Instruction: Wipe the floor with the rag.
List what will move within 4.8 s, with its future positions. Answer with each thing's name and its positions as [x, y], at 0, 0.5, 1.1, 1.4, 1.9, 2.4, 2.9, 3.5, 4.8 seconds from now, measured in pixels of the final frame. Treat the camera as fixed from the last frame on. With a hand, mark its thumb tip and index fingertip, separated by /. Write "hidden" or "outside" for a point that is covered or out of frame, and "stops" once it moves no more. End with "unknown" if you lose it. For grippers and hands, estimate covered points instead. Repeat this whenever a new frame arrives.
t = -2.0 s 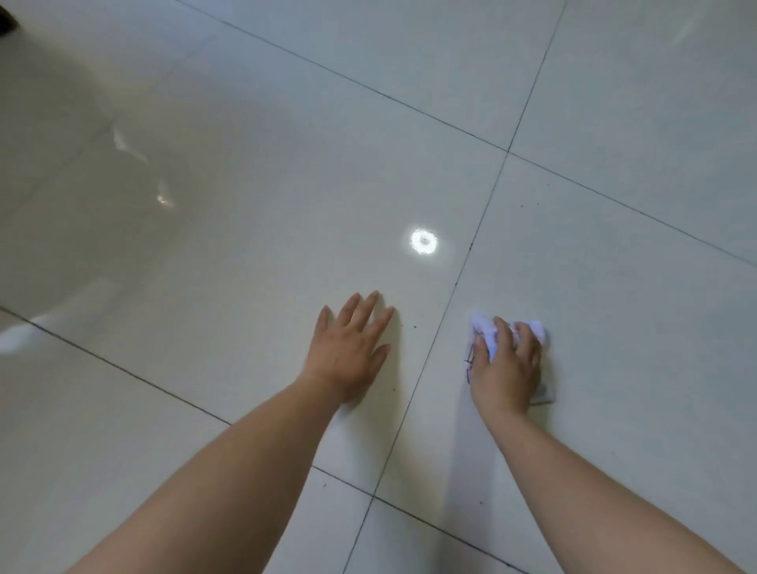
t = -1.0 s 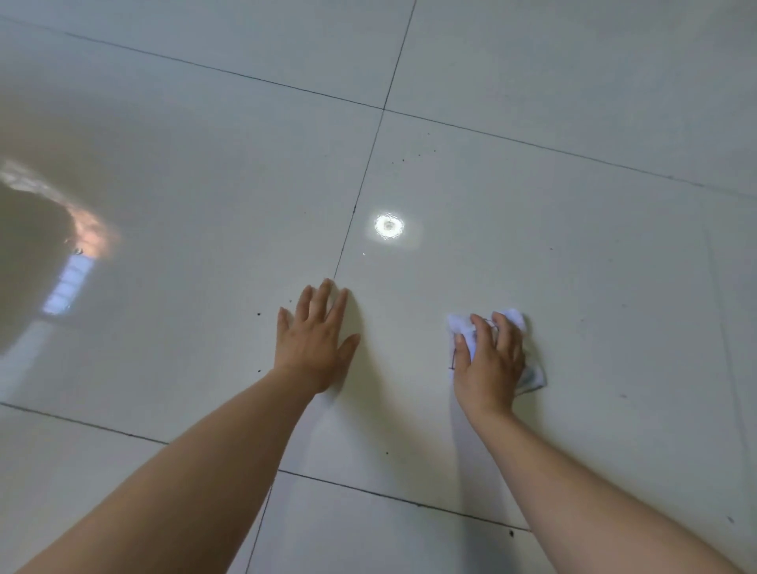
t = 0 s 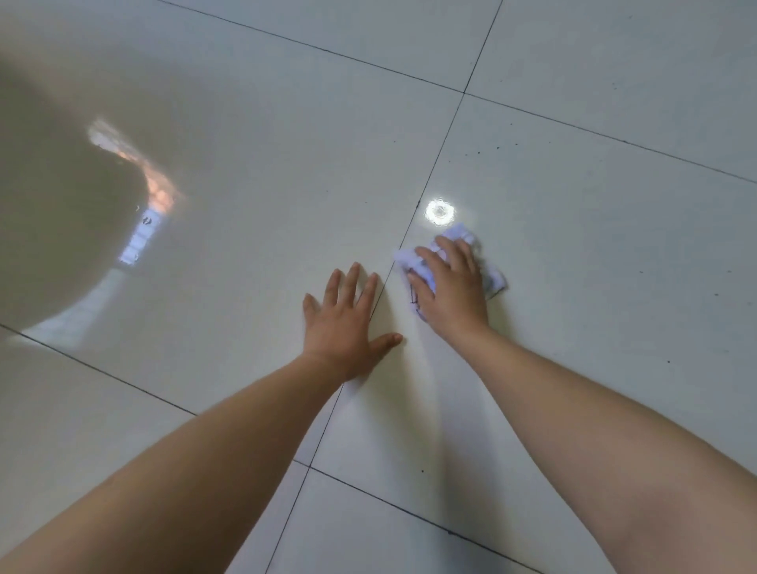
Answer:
white rag: [448, 267] [546, 330] [585, 329] [570, 298] [574, 297] [550, 231] [562, 220] [633, 387] outside
left hand: [401, 331]/[372, 270] [417, 331]/[402, 274] [524, 314]/[515, 263] [500, 294]/[483, 245] [485, 259]/[475, 208] [481, 252]/[467, 195] [481, 249]/[465, 197] [585, 336]/[599, 290] [684, 395]/[694, 352]
right hand: [413, 273]/[419, 257] [515, 326]/[517, 309] [551, 330]/[554, 311] [537, 301]/[541, 284] [543, 291]/[545, 275] [519, 231]/[532, 216] [536, 213]/[539, 209] [599, 381]/[607, 371] outside

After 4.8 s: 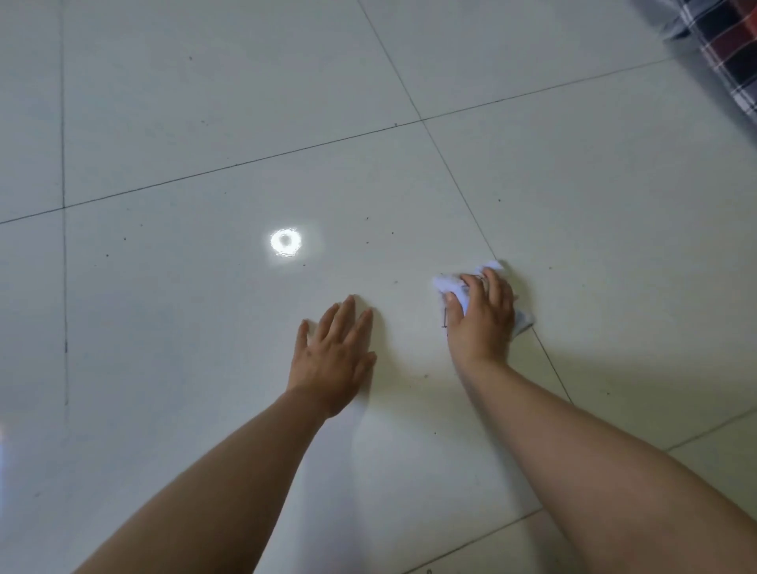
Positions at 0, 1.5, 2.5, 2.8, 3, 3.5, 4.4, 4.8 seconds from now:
white rag: [481, 299] [342, 337] [308, 370] [387, 375] [386, 379] [352, 339] hidden hidden
left hand: [372, 348]/[365, 305] [216, 398]/[207, 349] [220, 434]/[223, 375] [264, 390]/[264, 345] [273, 379]/[269, 335] [277, 301]/[273, 253] unknown
right hand: [453, 297]/[463, 286] [310, 345]/[321, 327] [289, 388]/[292, 368] [363, 390]/[370, 362] [358, 388]/[374, 353] [325, 345]/[337, 328] unknown

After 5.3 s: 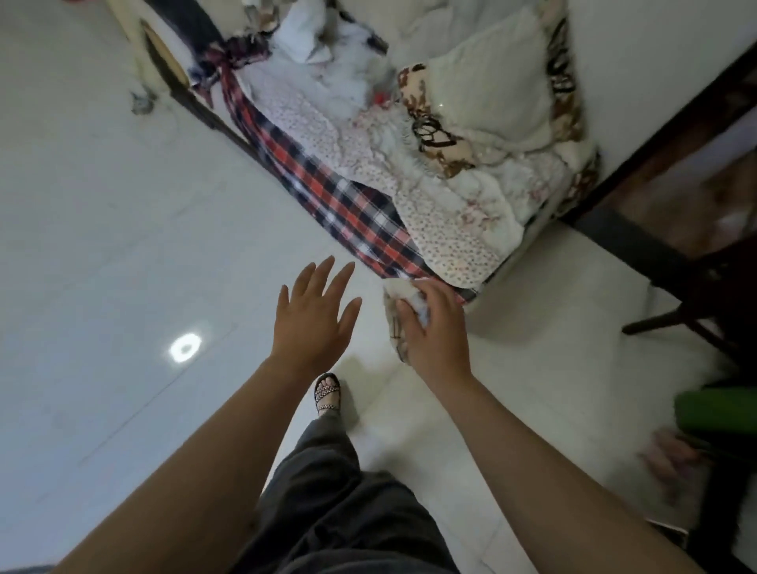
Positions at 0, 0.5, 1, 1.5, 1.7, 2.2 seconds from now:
white rag: [407, 315] [643, 226] outside outside outside outside
left hand: [358, 296]/[348, 261] [621, 178]/[615, 163] outside outside outside outside
right hand: [400, 297]/[408, 284] [651, 206]/[662, 204] outside outside outside outside

